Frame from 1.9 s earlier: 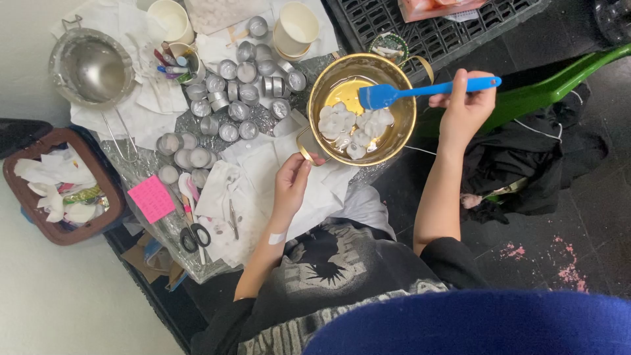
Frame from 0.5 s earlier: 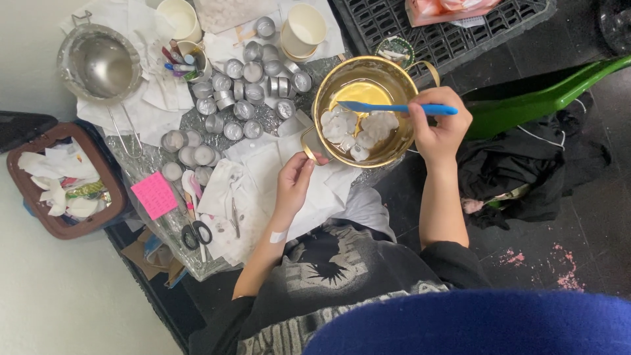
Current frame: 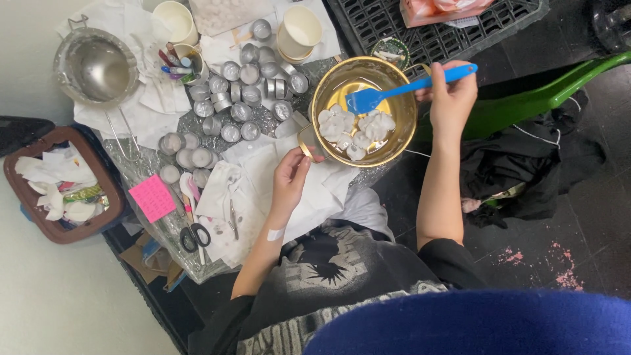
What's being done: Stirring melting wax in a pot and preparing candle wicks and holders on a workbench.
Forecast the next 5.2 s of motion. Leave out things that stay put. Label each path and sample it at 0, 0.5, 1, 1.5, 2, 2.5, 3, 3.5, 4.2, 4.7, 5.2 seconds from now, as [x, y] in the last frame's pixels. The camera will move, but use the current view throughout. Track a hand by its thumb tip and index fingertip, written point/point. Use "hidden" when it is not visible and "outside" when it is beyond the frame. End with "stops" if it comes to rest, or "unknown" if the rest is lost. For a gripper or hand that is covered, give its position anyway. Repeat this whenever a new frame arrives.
blue silicone spatula: [404, 89] [428, 91] [393, 88] [423, 91] [392, 105] [382, 128] [435, 103] [424, 105] [441, 130] [424, 121] [422, 118]
clump of white wax pieces: [355, 130] [355, 130] [355, 130] [355, 130] [355, 130] [352, 127] [367, 113] [360, 110] [356, 110] [346, 115] [345, 116]
right hand: [438, 64]/[445, 66] [461, 71]/[468, 77] [421, 67]/[427, 70] [462, 70]/[465, 77] [419, 90]/[426, 89] [399, 119]/[407, 116] [476, 93]/[479, 97] [460, 95]/[462, 100] [491, 117]/[481, 123] [476, 109]/[469, 113] [469, 109]/[463, 113]

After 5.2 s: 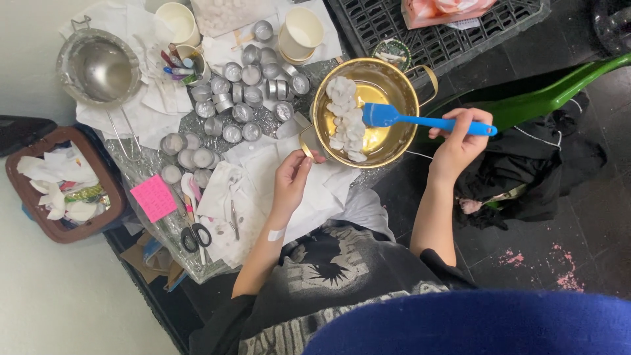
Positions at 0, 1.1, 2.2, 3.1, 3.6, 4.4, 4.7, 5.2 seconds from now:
blue silicone spatula: [422, 120] [431, 104] [411, 103] [430, 109] [409, 107] [413, 105] [427, 118] [399, 104]
right hand: [469, 111]/[463, 115] [468, 94]/[465, 99] [455, 97]/[451, 101] [466, 100]/[465, 104] [450, 93]/[444, 98] [456, 94]/[448, 101] [473, 102]/[463, 110] [432, 93]/[430, 95]

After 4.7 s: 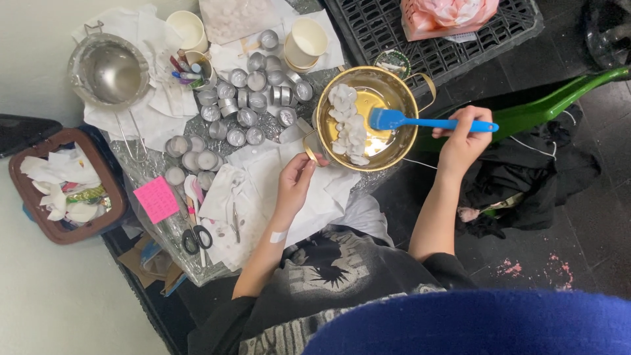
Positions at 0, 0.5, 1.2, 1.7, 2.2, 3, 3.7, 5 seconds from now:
blue silicone spatula: [426, 122] [399, 108] [421, 110] [402, 117] [418, 118] [420, 111] [405, 112] [430, 118]
right hand: [470, 107]/[461, 115] [431, 97]/[429, 100] [468, 96]/[460, 104] [422, 104]/[426, 114] [466, 101]/[454, 113] [459, 96]/[450, 106] [441, 99]/[437, 106] [475, 101]/[461, 113]

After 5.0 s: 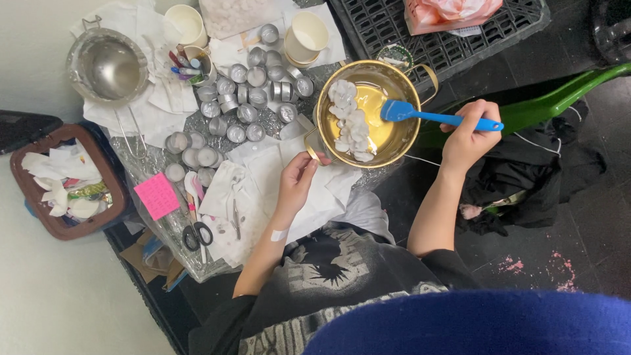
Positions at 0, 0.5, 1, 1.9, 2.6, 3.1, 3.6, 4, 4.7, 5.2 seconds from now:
blue silicone spatula: [434, 116] [400, 113] [425, 115] [422, 105] [424, 133] [410, 122] [397, 147] [418, 143] [411, 141] [406, 129]
clump of white wax pieces: [350, 118] [350, 118] [350, 118] [371, 130] [366, 117] [357, 108] [363, 108] [362, 107] [376, 102] [378, 102]
right hand: [480, 100]/[466, 112] [433, 101]/[426, 111] [476, 99]/[462, 110] [455, 90]/[449, 99] [471, 117]/[459, 129] [444, 121]/[440, 125] [431, 137]/[423, 145] [460, 139]/[449, 144] [444, 135]/[437, 141] [439, 130]/[434, 137]

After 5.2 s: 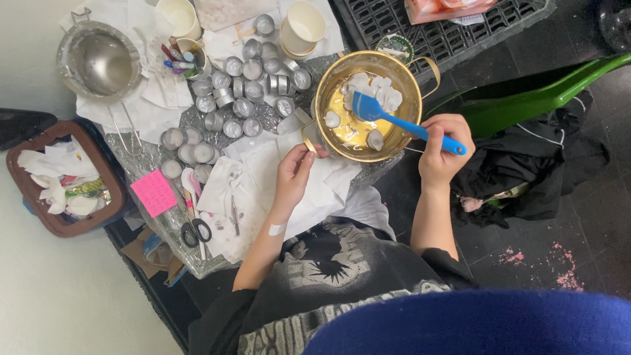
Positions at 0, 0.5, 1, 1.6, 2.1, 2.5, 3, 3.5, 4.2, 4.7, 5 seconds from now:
blue silicone spatula: [401, 122] [416, 126] [438, 121] [430, 115] [420, 119] [433, 124] [426, 110] [414, 113] [407, 121] stops
gold two-handled pot: [368, 106] [371, 106] [359, 96] stops
stained white paper tissue: [221, 184] [221, 184] [221, 184] [221, 184] [221, 184] [221, 184] [221, 184] [221, 184] [218, 161] [186, 122] [179, 92]
clump of white wax pieces: [373, 95] [373, 97] [359, 88] stops
left hand: [312, 154]/[319, 148] [305, 145]/[312, 137] [297, 157]/[304, 150] [288, 176]/[294, 170] [305, 183]/[303, 176] [308, 181]/[307, 175] [308, 185]/[303, 174] [316, 184]/[314, 176] [224, 169]/[213, 164] [191, 140]/[178, 140] [191, 87]/[164, 84]
right hand: [435, 122]/[430, 129] [445, 139]/[439, 140] [492, 129]/[476, 133] [476, 136]/[461, 130] [463, 145]/[448, 140] [465, 142]/[464, 144] [483, 146]/[461, 131] [453, 145]/[441, 134] [472, 140]/[447, 131] [473, 143]/[447, 133] [449, 147]/[440, 141]

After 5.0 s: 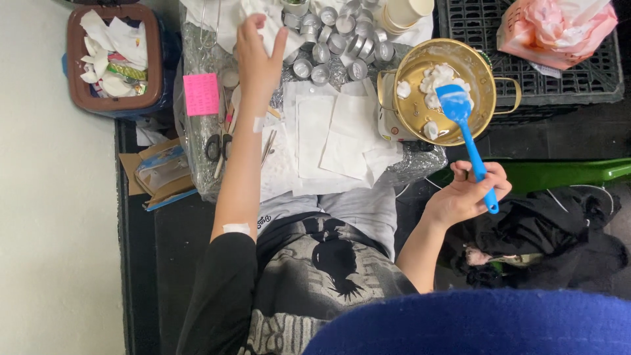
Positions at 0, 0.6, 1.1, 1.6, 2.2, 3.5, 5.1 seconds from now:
blue silicone spatula: [468, 141] [402, 136] [325, 143] [187, 106] [200, 108] [206, 118] [206, 118]
metal tweezers: [268, 146] [268, 146] [268, 146] [268, 146] [259, 148] [448, 97] [434, 94]
left hand: [282, 33]/[261, 18] [361, 164]/[366, 148] [332, 158]/[344, 148] [196, 119]/[188, 118] [218, 125]/[198, 116] [328, 161]/[326, 147] [328, 164]/[327, 145]
right hand: [496, 178]/[486, 173] [447, 183]/[427, 175] [369, 184]/[350, 166] [282, 166]/[277, 150] [270, 153]/[265, 144] [433, 97]/[441, 95] [429, 92]/[437, 92]

